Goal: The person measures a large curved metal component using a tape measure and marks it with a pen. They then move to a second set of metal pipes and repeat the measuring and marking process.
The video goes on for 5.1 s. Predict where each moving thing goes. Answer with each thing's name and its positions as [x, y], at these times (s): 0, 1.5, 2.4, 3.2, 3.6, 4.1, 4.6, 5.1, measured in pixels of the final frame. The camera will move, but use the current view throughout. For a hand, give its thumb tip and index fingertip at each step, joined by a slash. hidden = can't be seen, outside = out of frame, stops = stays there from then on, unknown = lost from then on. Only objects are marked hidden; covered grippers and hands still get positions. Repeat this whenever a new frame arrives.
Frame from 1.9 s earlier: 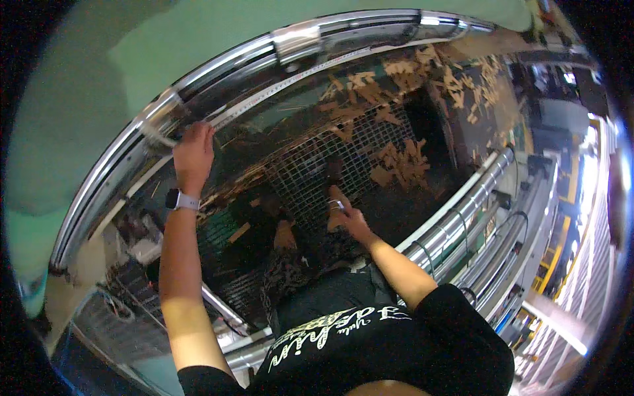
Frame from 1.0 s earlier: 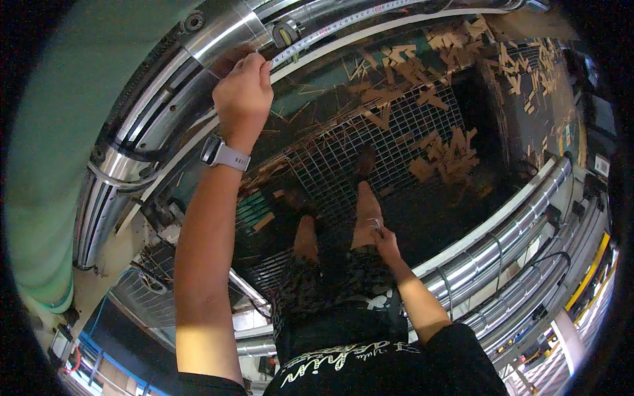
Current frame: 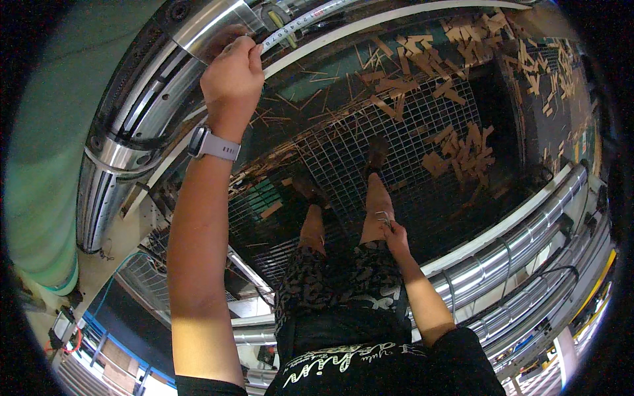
tape measure: [309, 17] [337, 8] [336, 7] [310, 4] [311, 3] [312, 2] [309, 4] outside
small hex key: [384, 219] [402, 183] [374, 15] outside outside outside outside outside
left hand: [259, 47]/[251, 51] [255, 52]/[249, 54] [248, 54]/[245, 52] [240, 43]/[239, 32] [244, 40]/[239, 35] [244, 39]/[239, 31] [241, 41]/[235, 39] [240, 38]/[233, 36]
right hand: [383, 224]/[382, 226] [403, 187]/[403, 195] [374, 24]/[371, 19] [357, 5]/[364, 8] [358, 6]/[364, 7] [357, 5]/[363, 7] outside outside

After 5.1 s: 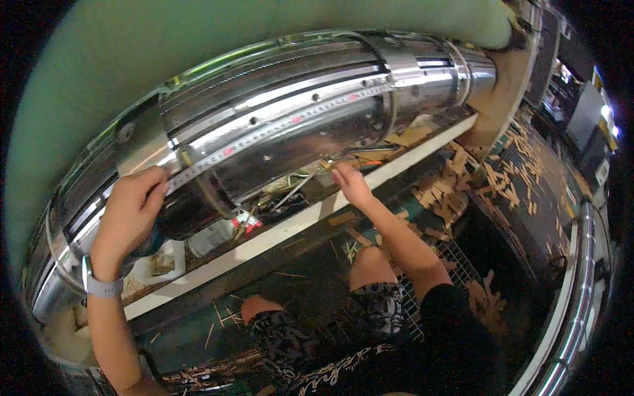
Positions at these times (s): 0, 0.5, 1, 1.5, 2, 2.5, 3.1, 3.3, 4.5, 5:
tape measure: [248, 142] [248, 134] [249, 132] [241, 130] [240, 130] [234, 127] [229, 126] stops
small hex key: [334, 168] [396, 142] [395, 138] [397, 139] [389, 154] [398, 143] [405, 138] [402, 134] stops
left hand: [164, 186]/[160, 184] [155, 184]/[145, 191] [155, 181]/[148, 190] [148, 185]/[145, 183] [146, 181]/[140, 188] [143, 181]/[138, 188] [131, 183]/[128, 186] [131, 183]/[128, 187] [134, 179]/[131, 183] [131, 179]/[130, 177]
right hand: [335, 171]/[335, 170] [395, 142]/[389, 151] [395, 138]/[386, 146] [392, 138]/[387, 150] [392, 137]/[385, 145] [395, 141]/[390, 154] [402, 142]/[402, 149] [400, 138]/[400, 147] [401, 137]/[402, 143] [401, 137]/[405, 140]

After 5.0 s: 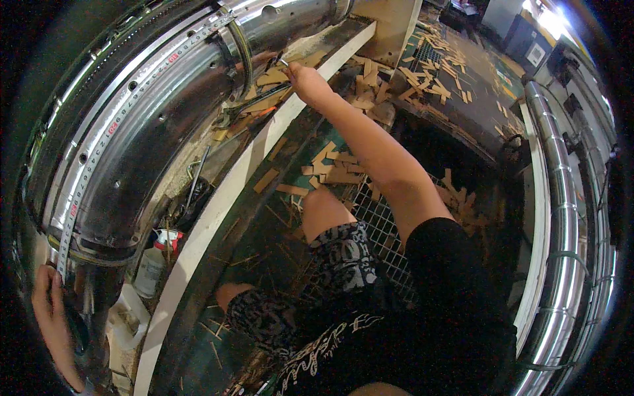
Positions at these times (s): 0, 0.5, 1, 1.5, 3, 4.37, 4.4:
tape measure: [91, 165] [87, 173] [106, 200] [97, 189] [97, 177] [99, 167] [96, 165]
small hex key: [284, 63] [285, 45] [297, 81] [276, 76] [273, 76] [288, 78] [286, 75]
left hand: [50, 277]/[50, 275] [50, 289]/[49, 288] [62, 314]/[59, 306] [55, 294]/[54, 290] [53, 280]/[53, 287] [57, 279]/[56, 276] [56, 280]/[56, 276]
right hand: [285, 71]/[292, 73] [288, 40]/[289, 39] [296, 89]/[295, 91] [280, 81]/[282, 87] [276, 80]/[281, 91] [286, 89]/[294, 94] [286, 88]/[294, 93]

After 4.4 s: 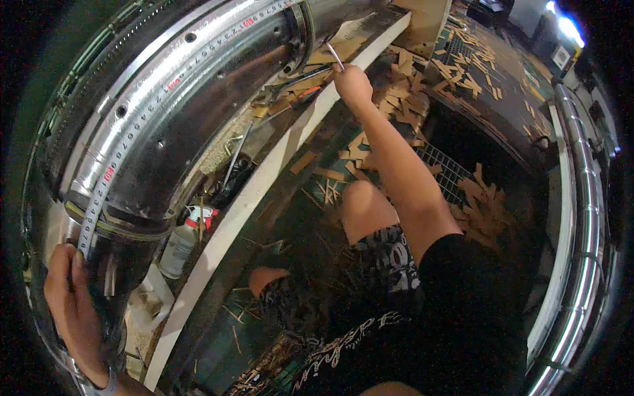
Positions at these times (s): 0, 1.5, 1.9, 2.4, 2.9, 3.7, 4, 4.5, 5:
tape measure: [134, 129] [152, 139] [171, 159] [157, 163] [128, 159] [123, 160] [127, 153] [126, 151] [129, 155]
small hex key: [336, 56] [345, 52] [324, 78] [339, 257] [331, 148] [322, 68] [321, 63] [331, 58] [332, 57]
left hand: [74, 256]/[74, 252] [82, 275]/[76, 259] [76, 281]/[79, 279] [79, 283]/[74, 276] [73, 286]/[71, 276] [71, 281]/[68, 268] [76, 272]/[72, 262] stops
right hand: [336, 69]/[343, 75] [351, 52]/[359, 53] [333, 60]/[333, 54] [347, 240]/[345, 236] [343, 165]/[341, 172] [326, 84]/[319, 89] [321, 78]/[315, 84] [344, 64]/[342, 72] [340, 70]/[334, 77]

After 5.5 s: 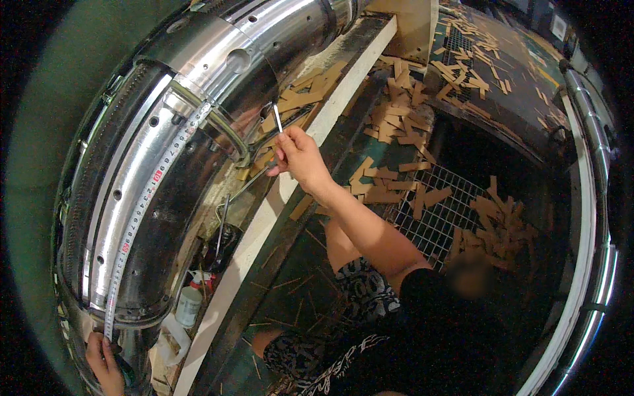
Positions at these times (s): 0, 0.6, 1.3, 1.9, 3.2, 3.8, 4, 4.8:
tape measure: [126, 247] [132, 244] [134, 248] [126, 285] [131, 261] [127, 266] [129, 272] [116, 302]
small hex key: [278, 119] [294, 110] [310, 70] hidden [273, 4] outside hidden hidden
long hex key: [222, 228] [222, 228] [222, 228] [221, 233] outside outside outside outside
left hand: [104, 343]/[98, 330] [103, 341]/[101, 338] [106, 340]/[107, 346] [113, 342]/[112, 345] [113, 339]/[111, 342] [113, 345]/[110, 346] [117, 331]/[113, 327] [114, 336]/[109, 332]
right hand: [280, 134]/[279, 144] [304, 122]/[309, 124] [325, 67]/[316, 61] [233, 214]/[229, 208] outside outside outside outside

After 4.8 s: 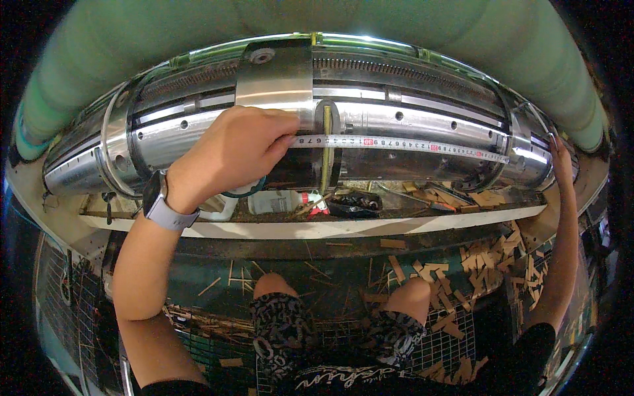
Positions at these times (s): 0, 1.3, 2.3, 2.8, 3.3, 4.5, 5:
small hex key: hidden hidden [383, 213] [400, 225] [420, 240] [552, 136] [549, 142]
long hex key: [541, 121] [455, 221] [373, 206] [375, 205] [412, 214] [541, 125] [542, 125]
left hand: [289, 140]/[286, 130] [289, 142]/[284, 134] [292, 143]/[283, 135] [288, 142]/[283, 136] [279, 140]/[272, 134] [285, 140]/[279, 135] [291, 141]/[283, 134]
right hand: [555, 144]/[554, 130] [491, 223]/[491, 222] [396, 212]/[394, 204] [399, 211]/[393, 202] [427, 230]/[428, 223] [553, 149]/[554, 156] [550, 148]/[551, 149]

